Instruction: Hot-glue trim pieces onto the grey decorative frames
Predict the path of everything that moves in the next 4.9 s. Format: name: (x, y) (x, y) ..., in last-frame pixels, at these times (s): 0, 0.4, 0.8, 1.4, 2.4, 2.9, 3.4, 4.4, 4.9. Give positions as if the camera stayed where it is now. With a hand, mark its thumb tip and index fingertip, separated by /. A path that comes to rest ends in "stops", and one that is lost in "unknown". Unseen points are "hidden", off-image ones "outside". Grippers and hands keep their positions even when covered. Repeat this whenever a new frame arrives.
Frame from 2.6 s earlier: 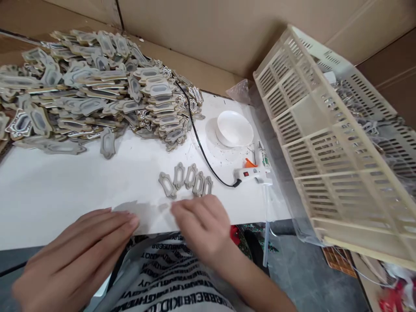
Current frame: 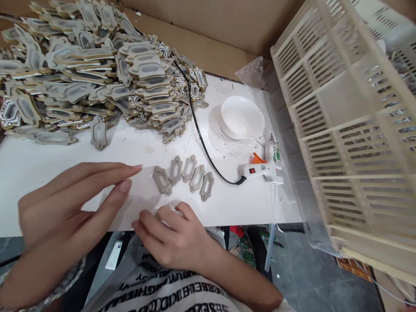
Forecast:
grey decorative frame: (162, 180) (162, 180) (162, 180) (162, 180) (158, 185) (151, 178) (150, 181) stops
grey decorative frame: (207, 185) (207, 185) (207, 185) (207, 185) (207, 185) (207, 185) (207, 185) (209, 179) (215, 182)
left hand: (129, 182)/(142, 167) (119, 173)/(131, 162) (89, 191)/(92, 170) (100, 177)/(109, 170) (95, 189)/(97, 173) (95, 185)/(102, 171) (142, 216)/(153, 224) (203, 190)/(212, 191) (193, 182)/(199, 173)
right hand: (143, 232)/(139, 227) (152, 227)/(145, 223) (161, 277)/(159, 268) (201, 232)/(195, 237) (147, 217)/(149, 191) (139, 219)/(139, 192) (189, 208)/(175, 207) (233, 199)/(226, 194) (229, 196)/(223, 189)

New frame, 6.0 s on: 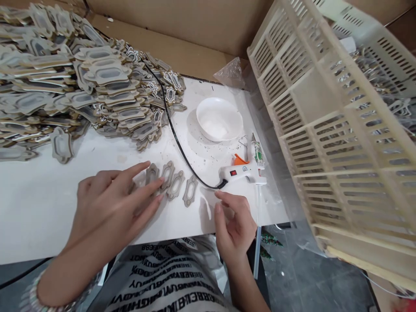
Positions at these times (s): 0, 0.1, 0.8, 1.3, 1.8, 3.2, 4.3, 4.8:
white hot glue gun: (254, 170) (254, 170) (251, 164) (313, 163) (347, 149) (268, 123) (247, 145) (214, 169)
grey decorative frame: (122, 195) (122, 195) (122, 195) (122, 195) (122, 195) (114, 190) (147, 119) (125, 114)
left hand: (151, 192)/(159, 182) (158, 193)/(163, 183) (233, 169)/(239, 163) (277, 181)/(265, 180) (204, 197)/(200, 173) (124, 185)/(125, 181) (151, 128)/(149, 124) (132, 119)/(133, 118)
right hand: (219, 205)/(215, 194) (219, 205)/(216, 194) (222, 232)/(215, 224) (266, 198)/(258, 178) (305, 151)/(292, 127) (223, 138)/(219, 123) (209, 150)/(211, 155) (199, 160)/(191, 166)

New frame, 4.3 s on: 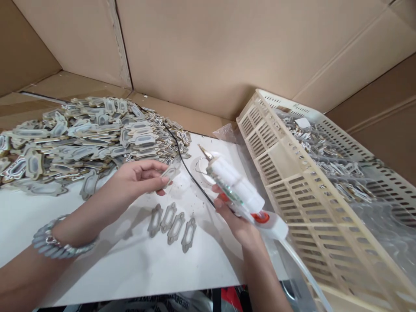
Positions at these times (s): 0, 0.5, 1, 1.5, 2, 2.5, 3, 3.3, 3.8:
white hot glue gun: (242, 194) (212, 211) (210, 210) (211, 210) (215, 213) (227, 205) (203, 219) (200, 218) (202, 216)
grey decorative frame: (170, 172) (160, 170) (159, 171) (159, 170) (159, 172) (157, 173) (148, 165) stops
left hand: (173, 179)/(169, 173) (164, 175)/(162, 171) (163, 176)/(162, 172) (163, 178)/(162, 174) (162, 177)/(159, 175) (158, 175)/(153, 173) (152, 165)/(142, 154) (153, 168)/(145, 158) (154, 170)/(149, 160)
right hand: (212, 198)/(213, 201) (205, 206)/(198, 210) (202, 206)/(195, 209) (203, 206)/(196, 210) (204, 206)/(196, 208) (209, 201)/(208, 210) (196, 215)/(189, 214) (194, 218)/(188, 215) (198, 213)/(191, 215)

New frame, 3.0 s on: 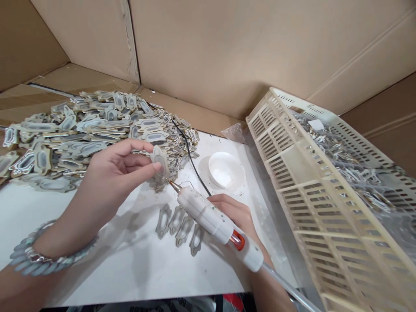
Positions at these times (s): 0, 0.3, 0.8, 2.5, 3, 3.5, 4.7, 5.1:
white hot glue gun: (216, 224) (212, 222) (214, 220) (229, 190) (230, 187) (233, 188) (210, 216) (209, 216)
grey decorative frame: (160, 165) (163, 165) (165, 166) (105, 116) hidden hidden hidden hidden
grey decorative frame: (163, 220) (163, 220) (163, 220) (163, 220) (163, 220) (163, 222) (152, 178) (151, 178)
left hand: (164, 165)/(153, 152) (166, 168)/(156, 157) (167, 171)/(162, 159) (109, 112)/(90, 96) (113, 112)/(110, 108) (147, 216)/(174, 214) (152, 184)/(153, 182) (152, 186)/(150, 185)
right hand: (207, 218)/(201, 217) (206, 221)/(199, 218) (209, 216)/(202, 218) (220, 195)/(225, 206) (220, 192)/(226, 204) (222, 192)/(228, 203) (207, 213)/(199, 215) (204, 215)/(196, 214)

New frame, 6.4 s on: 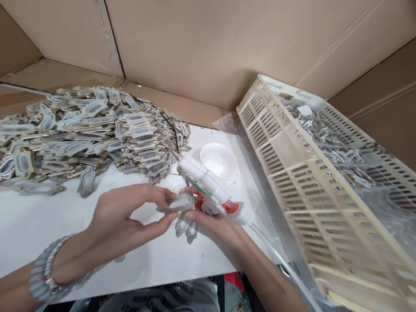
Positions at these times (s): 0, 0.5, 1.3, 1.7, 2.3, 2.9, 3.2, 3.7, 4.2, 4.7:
white hot glue gun: (213, 191) (216, 192) (210, 220) (204, 218) (205, 215) (206, 215) (206, 214) (206, 211) (220, 188) (219, 185)
grey decorative frame: (178, 204) (179, 218) (120, 168) (122, 172) (122, 175) (122, 176) (123, 175) (118, 173) (56, 118) (67, 102)
left hand: (173, 209)/(163, 210) (175, 196)/(184, 208) (134, 180)/(126, 148) (135, 185)/(130, 155) (138, 186)/(130, 160) (142, 187)/(133, 162) (140, 184)/(131, 161) (137, 182)/(127, 158) (92, 123)/(49, 102) (98, 112)/(61, 86)
right hand: (181, 212)/(188, 195) (189, 226)/(180, 219) (189, 224)/(187, 217) (187, 223)/(187, 222) (187, 220)/(187, 222) (189, 219)/(189, 222) (190, 219)/(191, 222) (192, 213)/(195, 220) (200, 192)/(213, 207) (201, 190)/(213, 204)

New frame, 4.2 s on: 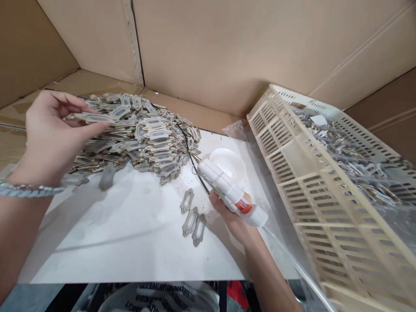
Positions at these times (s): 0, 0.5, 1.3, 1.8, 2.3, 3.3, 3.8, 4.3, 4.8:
white hot glue gun: (229, 191) (228, 188) (237, 185) (218, 204) (215, 205) (236, 191) (235, 195) (236, 199) (237, 209)
grey decorative frame: (92, 119) (101, 106) hidden hidden hidden hidden hidden hidden hidden
grey decorative frame: (187, 201) (187, 201) (185, 200) (158, 166) (157, 167) (185, 194) (196, 204) (194, 216) (150, 160)
left hand: (118, 124)/(87, 105) (123, 114)/(96, 92) (176, 194)/(195, 191) (159, 168)/(160, 159) (161, 173)/(151, 168) (180, 200)/(162, 183) (191, 213)/(174, 194) (192, 204)/(202, 206) (160, 171)/(149, 150)
right hand: (209, 193)/(221, 208) (211, 191)/(222, 205) (216, 186)/(225, 200) (206, 202)/(209, 211) (205, 203)/(203, 210) (200, 205)/(201, 193) (199, 208)/(195, 194) (203, 220)/(188, 204) (203, 214)/(206, 212)

